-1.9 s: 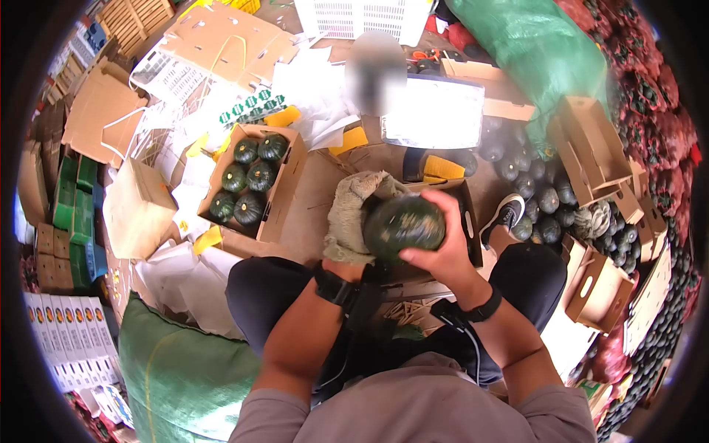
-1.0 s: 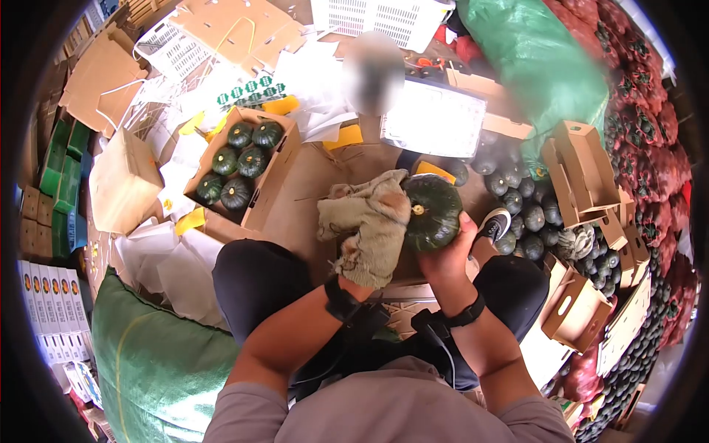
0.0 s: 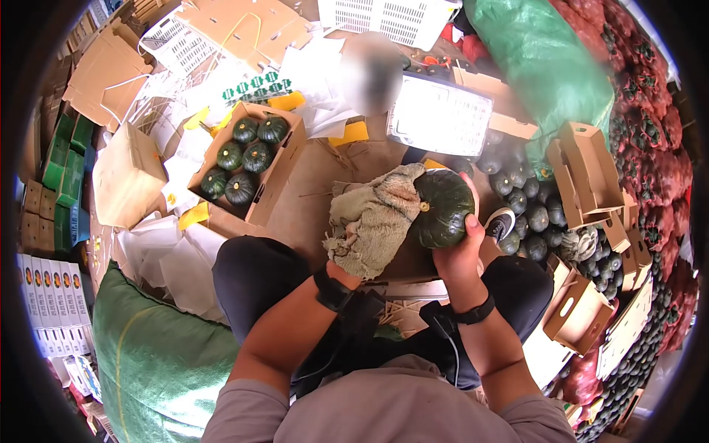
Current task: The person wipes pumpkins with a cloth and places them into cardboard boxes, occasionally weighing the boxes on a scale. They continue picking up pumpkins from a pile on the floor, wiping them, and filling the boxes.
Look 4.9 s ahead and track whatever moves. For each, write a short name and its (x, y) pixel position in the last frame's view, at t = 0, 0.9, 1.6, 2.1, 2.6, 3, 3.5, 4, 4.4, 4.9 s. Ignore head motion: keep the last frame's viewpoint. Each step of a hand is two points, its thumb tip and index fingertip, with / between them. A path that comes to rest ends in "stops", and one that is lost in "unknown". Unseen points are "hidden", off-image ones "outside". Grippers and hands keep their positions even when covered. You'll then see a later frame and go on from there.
beige wiping cloth: (373, 219) (372, 221) (276, 192) (271, 207) (354, 204) (381, 224) (354, 207) (364, 216) (363, 219) (353, 207)
dark green pumpkin: (441, 208) (414, 227) (399, 254) hidden hidden hidden hidden hidden hidden hidden
dark green pumpkin: hidden hidden (364, 216) (350, 199) (405, 204) (447, 186) (420, 217) (428, 199) (418, 207) (411, 224)
left hand: (405, 211)/(411, 190) (402, 213)/(406, 191) (302, 221)/(291, 192) (295, 235)/(284, 207) (395, 206)/(400, 189) (424, 222)/(421, 189) (396, 191)/(403, 189) (381, 175)/(396, 178) (387, 187)/(392, 186) (381, 181)/(389, 186)
right hand: (475, 217)/(457, 173) (427, 210)/(420, 188) (387, 262)/(394, 238) (354, 214)/(359, 196) (402, 212)/(425, 182) (437, 197)/(461, 174) (422, 214)/(431, 183) (404, 225)/(427, 188) (401, 231)/(421, 196) (394, 257)/(418, 195)

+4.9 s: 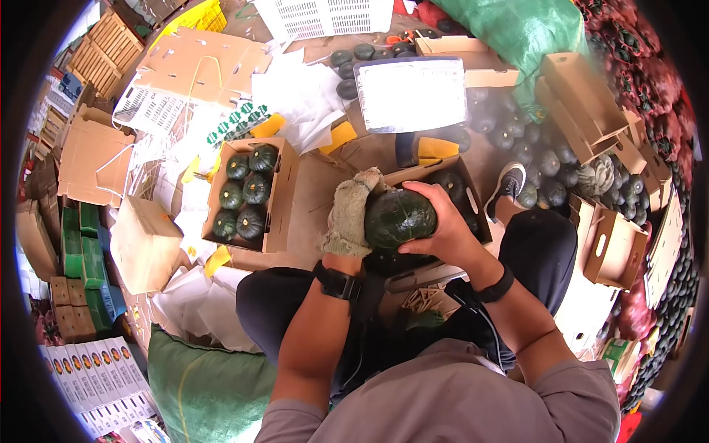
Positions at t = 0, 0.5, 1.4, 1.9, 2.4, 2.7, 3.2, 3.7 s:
beige wiping cloth: (350, 214) (346, 223) (308, 216) (355, 204) (385, 218) (365, 206) (376, 214) (376, 212)
dark green pumpkin: (400, 219) (390, 202) (374, 219) stops
green pumpkin with yellowish patch: hidden hidden (405, 195) (392, 211) (426, 172) (409, 194) (424, 180) (427, 184)
left hand: (369, 180)/(379, 182) (357, 176)/(371, 170) (313, 206)/(318, 196) (396, 197)/(393, 174) (390, 188)/(401, 177) (388, 181)/(389, 170) (409, 196)/(401, 172) (407, 193)/(402, 171)
right hand: (400, 252)/(406, 184) (389, 233)/(406, 175) (396, 210)/(400, 185) (401, 219)/(405, 177) (407, 199)/(422, 156) (400, 207)/(410, 168) (425, 184)/(437, 154) (428, 185)/(438, 154)

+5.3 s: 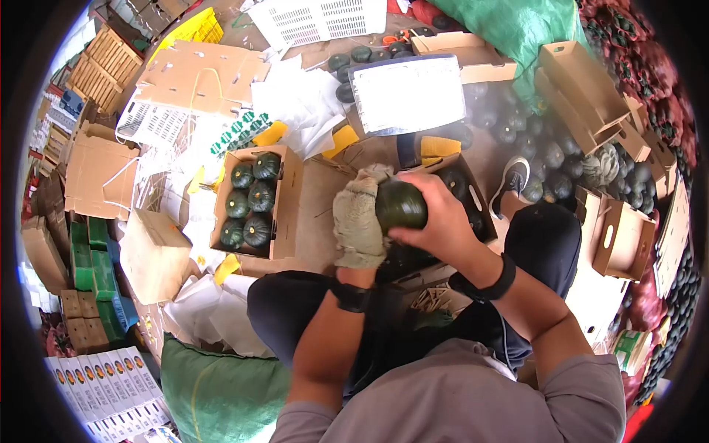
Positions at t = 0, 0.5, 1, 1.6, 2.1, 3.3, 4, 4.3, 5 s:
beige wiping cloth: (358, 217) (342, 219) (342, 218) (317, 218) (370, 214) (369, 218) (361, 208) (369, 217) (382, 218)
dark green pumpkin: hidden hidden hidden hidden (458, 216) (409, 208) (405, 211) (411, 203) (423, 190)
left hand: (378, 181)/(385, 176) (348, 185)/(363, 176) (335, 178)/(346, 179) (297, 182)/(308, 183) (397, 206)/(398, 177) (372, 177)/(388, 172) (375, 177)/(385, 173) (394, 185)/(399, 176) (411, 197)/(405, 174)
right hand: (395, 224)/(406, 176) (388, 224)/(407, 167) (440, 177)/(385, 193) (425, 198)/(429, 195) (457, 214)/(451, 201) (427, 196)/(425, 166) (403, 226)/(407, 181) (405, 227)/(413, 174) (423, 180)/(425, 173)

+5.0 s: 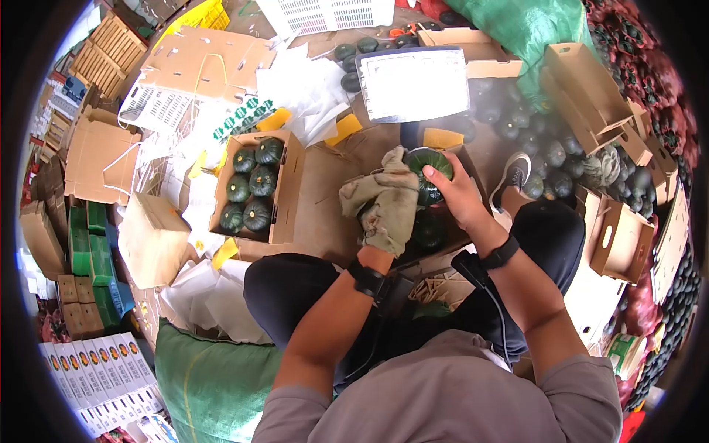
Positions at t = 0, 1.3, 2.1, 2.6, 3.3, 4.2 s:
beige wiping cloth: (384, 202) (365, 197) (358, 203) (354, 195) (351, 205) (360, 194)
dark green pumpkin: (427, 175) (407, 203) (401, 196) (396, 186) (398, 206) (463, 206)
left hand: (415, 181)/(409, 159) (394, 184)/(395, 170) (371, 159)/(384, 159) (361, 162)/(370, 157) (352, 168)/(362, 171) (355, 163)/(365, 149)
right hand: (427, 164)/(428, 160) (400, 222)/(409, 174) (397, 215)/(399, 166) (405, 193)/(401, 172) (392, 228)/(405, 173) (473, 152)/(444, 151)

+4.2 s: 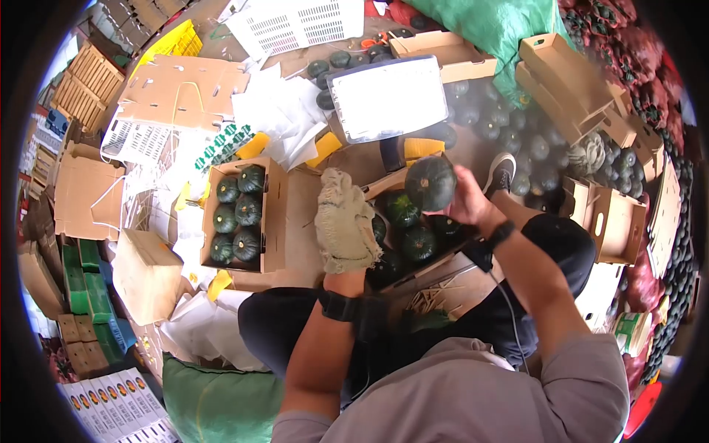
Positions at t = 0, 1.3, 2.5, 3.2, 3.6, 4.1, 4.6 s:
beige wiping cloth: (345, 221) (352, 225) (351, 229) (334, 220) (348, 228) (303, 241) (382, 281)
dark green pumpkin: (430, 184) (386, 209) (403, 200) (397, 198) (383, 195) (413, 181) (418, 184)
left hand: (336, 192)/(345, 175) (374, 193)/(379, 184) (354, 192)/(367, 189) (339, 189)/(353, 181) (350, 190)/(360, 181) (265, 206)/(288, 208) (411, 309)/(412, 279)
right hand: (455, 164)/(425, 166) (393, 219)/(398, 172) (400, 208)/(397, 199) (384, 234)/(386, 187) (377, 232)/(396, 177) (404, 193)/(429, 167) (392, 225)/(375, 214)

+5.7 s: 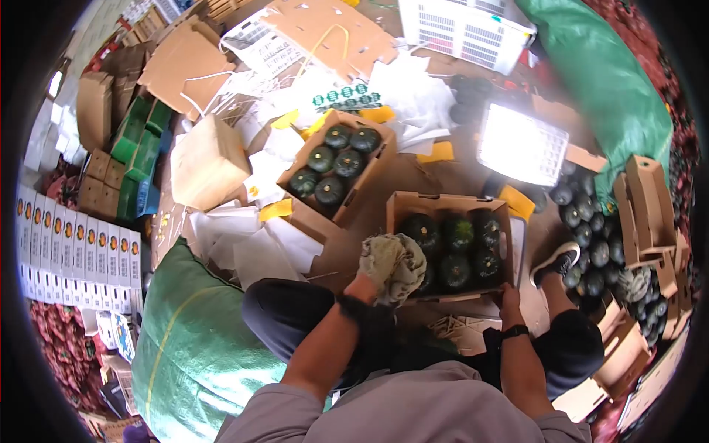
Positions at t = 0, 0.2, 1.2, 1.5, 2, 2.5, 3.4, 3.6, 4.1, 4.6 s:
beige wiping cloth: (392, 266) (283, 239) (416, 241) (576, 334) (622, 286) (623, 280) stops
dark green pumpkin: (454, 269) (389, 231) hidden hidden hidden hidden hidden hidden hidden hidden
dark green pumpkin: (420, 231) (331, 202) hidden hidden hidden hidden hidden hidden hidden hidden
green pumpkin with yellowish patch: (458, 231) (375, 188) hidden hidden hidden hidden hidden hidden hidden hidden
dark green pumpkin: (486, 262) (426, 218) hidden hidden hidden hidden hidden hidden hidden hidden
dark green pumpkin: (486, 228) (413, 181) hidden hidden hidden hidden hidden hidden hidden hidden
cardboard box of pumpkins: (449, 246) (366, 209) hidden hidden hidden hidden hidden hidden hidden hidden
empty cardboard tray box: (651, 204) (651, 204) (651, 204) (651, 204) (651, 204) (651, 228) (509, 249) (497, 258) (504, 255) (504, 255)
dusty green pumpkin: hidden hidden (572, 274) (572, 274) (572, 274) (572, 274) (578, 273) (581, 282) (548, 242) (544, 234)
left hand: (393, 250)/(389, 251) (292, 210)/(302, 213) (429, 239)/(461, 189) (579, 367)/(601, 330) (537, 243)/(524, 233) (545, 221)/(537, 222) (495, 292)/(501, 278) (488, 301)/(497, 286) (548, 250)/(542, 230) (540, 249)/(544, 226)
right hand: (501, 282)/(499, 281) (449, 229)/(447, 230) (519, 396)/(580, 319) (622, 376)/(641, 337) (631, 284)/(642, 278) (661, 224)/(662, 226) (581, 278)/(581, 269) (590, 292)/(583, 272) (578, 224)/(589, 216) (604, 221)/(591, 209)

